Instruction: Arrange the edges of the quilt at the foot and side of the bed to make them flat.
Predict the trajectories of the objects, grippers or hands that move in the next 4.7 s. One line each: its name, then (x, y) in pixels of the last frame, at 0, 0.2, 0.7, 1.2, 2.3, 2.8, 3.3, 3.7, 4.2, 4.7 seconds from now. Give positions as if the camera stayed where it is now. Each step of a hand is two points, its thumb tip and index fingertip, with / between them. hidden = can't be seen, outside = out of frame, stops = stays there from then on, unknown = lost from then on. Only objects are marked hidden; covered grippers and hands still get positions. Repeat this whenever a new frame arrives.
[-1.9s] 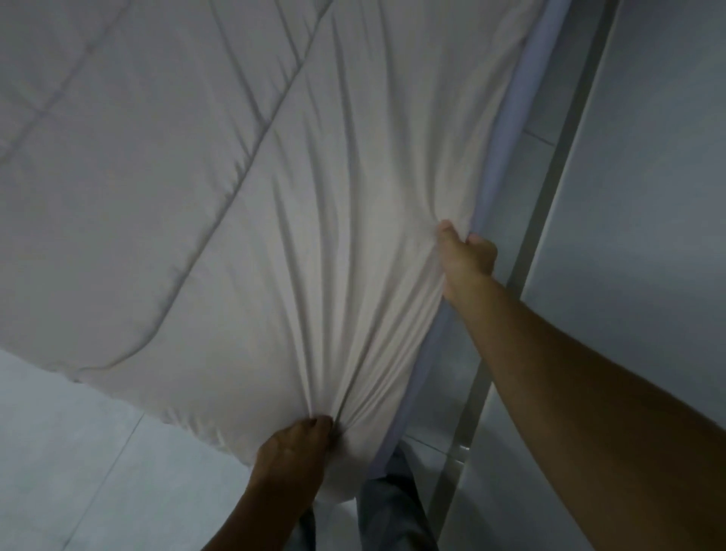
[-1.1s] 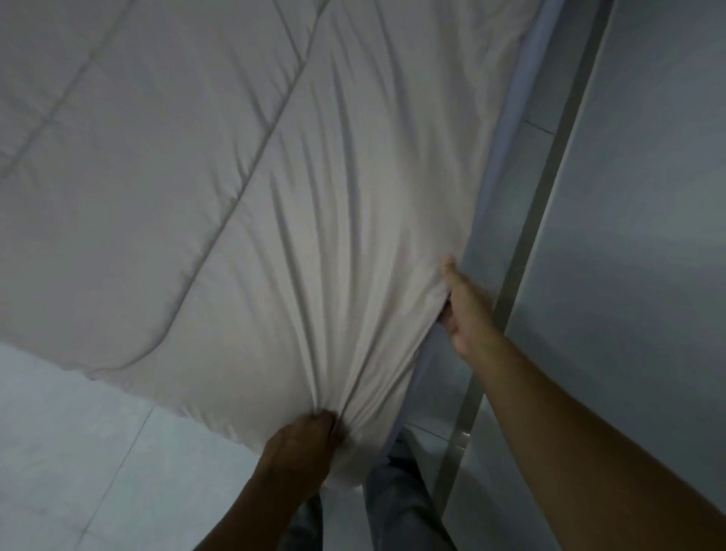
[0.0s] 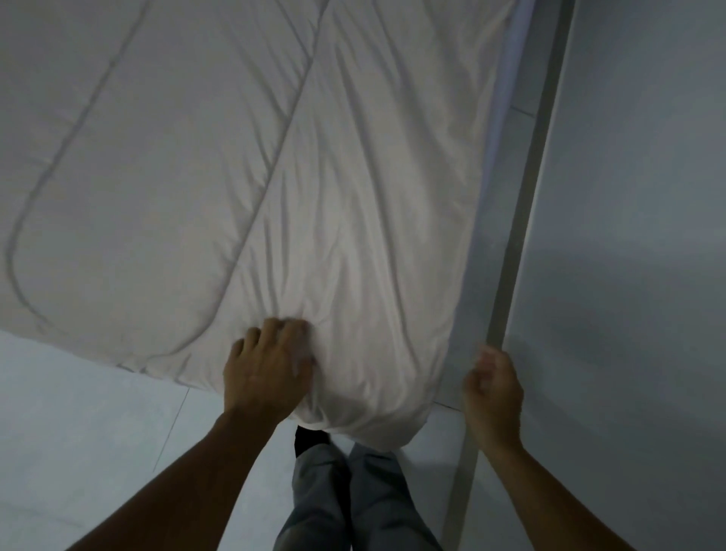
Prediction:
beige quilt: (250, 182) (230, 72) (230, 72) (230, 72) (230, 72) (230, 72) (230, 72) (230, 72) outside outside
left hand: (310, 362)/(296, 326) (315, 332)/(291, 284) (312, 345)/(284, 296) (52, 263)/(86, 243) unknown
right hand: (474, 375)/(475, 352) (378, 307)/(389, 269) (391, 326)/(427, 288) (168, 314)/(178, 291) unknown

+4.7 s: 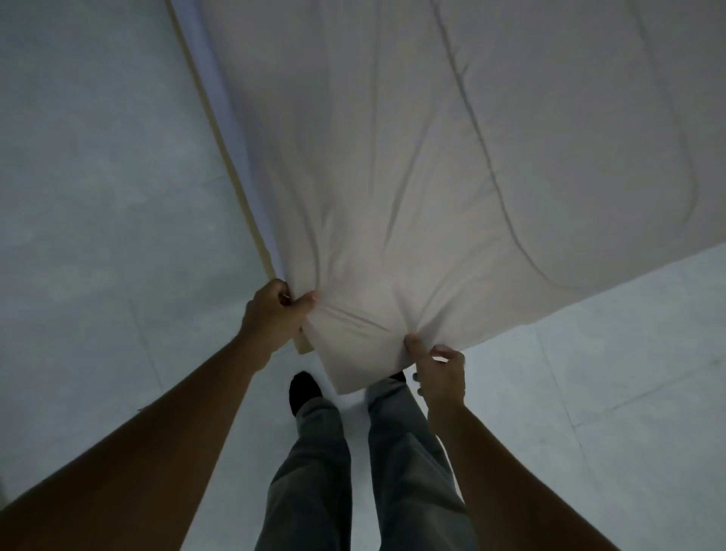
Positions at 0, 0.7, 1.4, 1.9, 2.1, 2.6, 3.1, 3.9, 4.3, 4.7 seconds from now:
beige quilt: (465, 148) (480, 145) (523, 42) stops
left hand: (322, 291)/(301, 301) (311, 253)/(284, 262) (364, 291)/(337, 251) (256, 242)/(259, 197) (58, 115)/(102, 88) outside outside outside outside outside
right hand: (411, 334)/(426, 349) (512, 325)/(518, 330) (446, 283)/(465, 246) (319, 238)/(347, 214) (159, 171)/(156, 181) outside outside outside outside outside

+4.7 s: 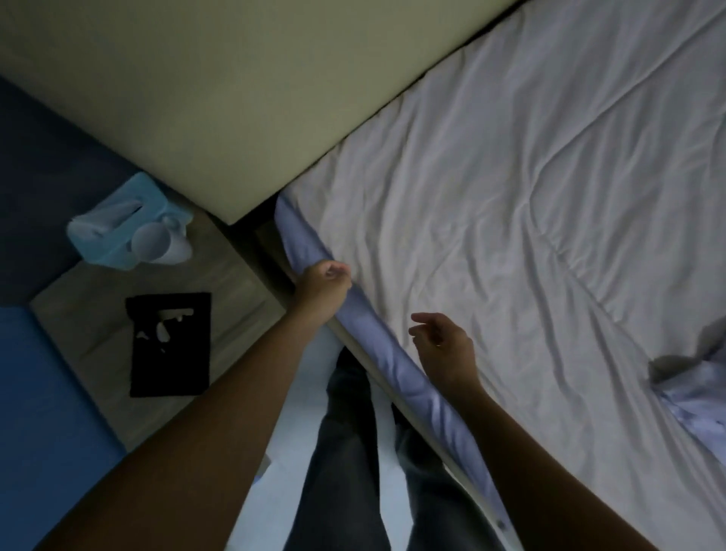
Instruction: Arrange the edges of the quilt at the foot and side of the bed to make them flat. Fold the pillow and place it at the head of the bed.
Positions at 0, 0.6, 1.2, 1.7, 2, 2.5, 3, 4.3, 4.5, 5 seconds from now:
beige quilt: (556, 250) (480, 232) (454, 229) (470, 236) (486, 257) (501, 278) (508, 288) (569, 259) stops
left hand: (348, 279)/(353, 280) (326, 212)/(306, 220) (285, 211)/(267, 209) (269, 207)/(262, 222) (323, 234)/(295, 244) (348, 251)/(312, 268) (359, 281)/(315, 257) (711, 437)/(703, 419) outside outside
right hand: (422, 332)/(413, 321) (380, 296)/(383, 277) (340, 307)/(332, 289) (378, 330)/(375, 307) (396, 370)/(411, 340) (414, 386)/(428, 358) (437, 405)/(444, 386) (694, 522)/(692, 490) outside outside

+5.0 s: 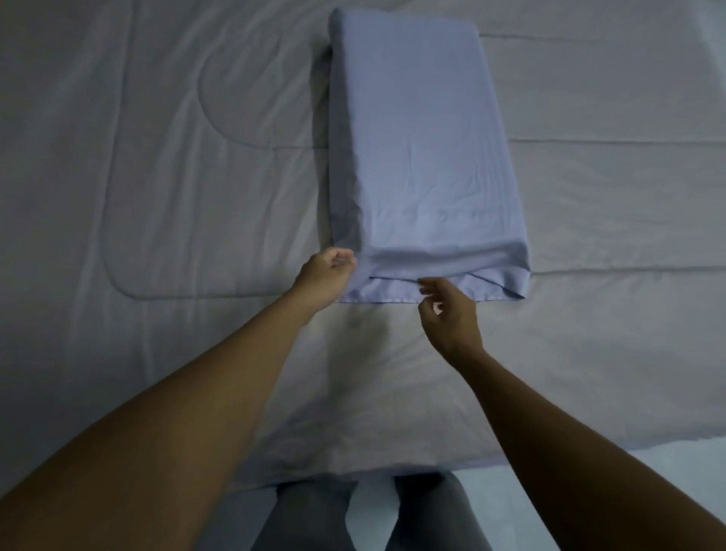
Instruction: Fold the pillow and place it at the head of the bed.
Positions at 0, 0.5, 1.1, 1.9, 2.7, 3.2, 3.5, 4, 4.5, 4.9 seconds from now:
lavender pillow: (425, 153) (421, 157) (423, 164) (409, 277) (399, 274) stops
left hand: (355, 262)/(356, 258) (382, 213)/(339, 213) (399, 214)/(385, 223) (391, 365)/(358, 326) (379, 305)/(375, 273) (381, 273)/(374, 243) (384, 225)/(369, 195) (384, 182)/(367, 154) (367, 145)/(347, 117) (362, 152)/(354, 128)
right hand: (427, 301)/(420, 284) (489, 214)/(518, 205) (502, 205)/(512, 212) (489, 367)/(507, 331) (417, 315)/(424, 281) (425, 275)/(427, 244) (453, 228)/(469, 202) (443, 180)/(453, 151) (444, 145)/(454, 120) (437, 150)/(444, 131)

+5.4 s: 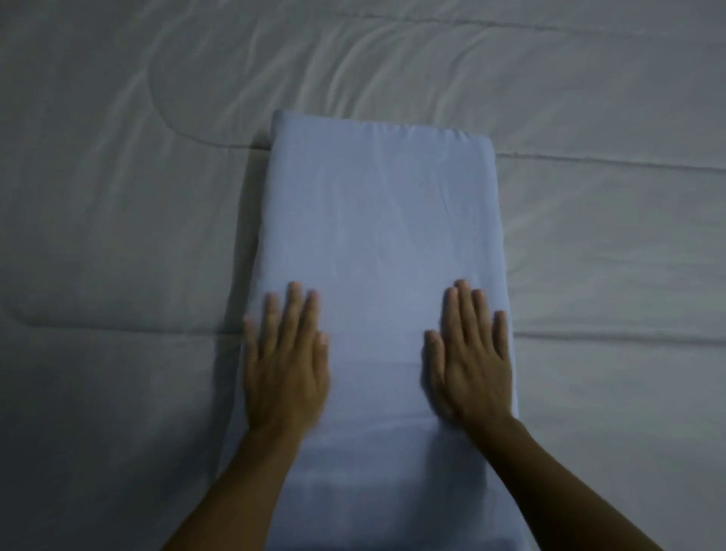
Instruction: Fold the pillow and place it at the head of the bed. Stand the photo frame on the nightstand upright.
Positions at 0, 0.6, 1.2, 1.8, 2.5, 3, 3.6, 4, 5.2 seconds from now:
lavender pillow: (380, 318) (380, 318) (376, 366) (44, 406) outside outside outside outside outside
left hand: (319, 337)/(306, 298) (244, 376)/(221, 350) (213, 334)/(241, 332) unknown
right hand: (438, 335)/(460, 295) (498, 392)/(525, 375) (436, 402)/(469, 383) outside/(51, 513) outside outside outside outside outside

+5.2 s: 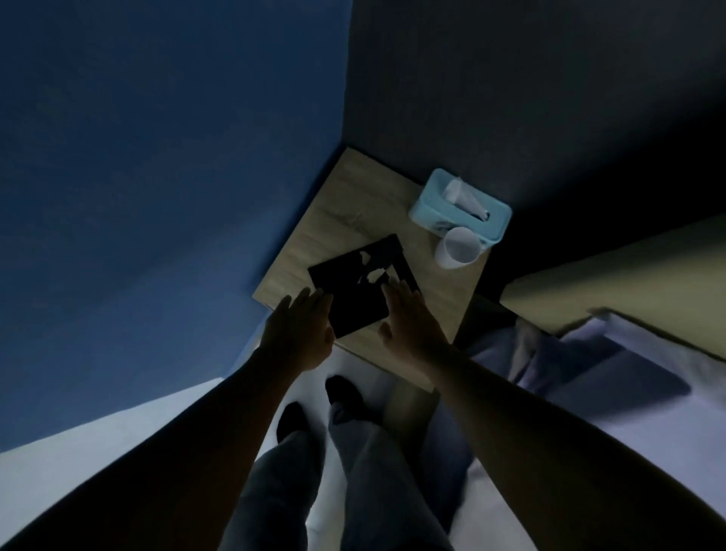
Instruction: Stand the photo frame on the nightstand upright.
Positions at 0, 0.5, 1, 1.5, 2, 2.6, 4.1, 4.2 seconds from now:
black photo frame: (363, 284) (362, 286) (369, 315) (384, 332) (370, 301) (375, 286) stops
left hand: (331, 323)/(329, 286) (350, 330)/(340, 287) (353, 365)/(353, 325) (362, 367)/(375, 350) (397, 350)/(363, 307) (379, 301)/(368, 268) (386, 298)/(378, 262) (388, 298)/(379, 262)
right hand: (380, 319)/(387, 277) (374, 318)/(386, 275) (381, 353)/(394, 303) (418, 357)/(408, 329) (392, 333)/(393, 308) (390, 326)/(396, 297) (400, 304)/(406, 274) (386, 327)/(389, 299)

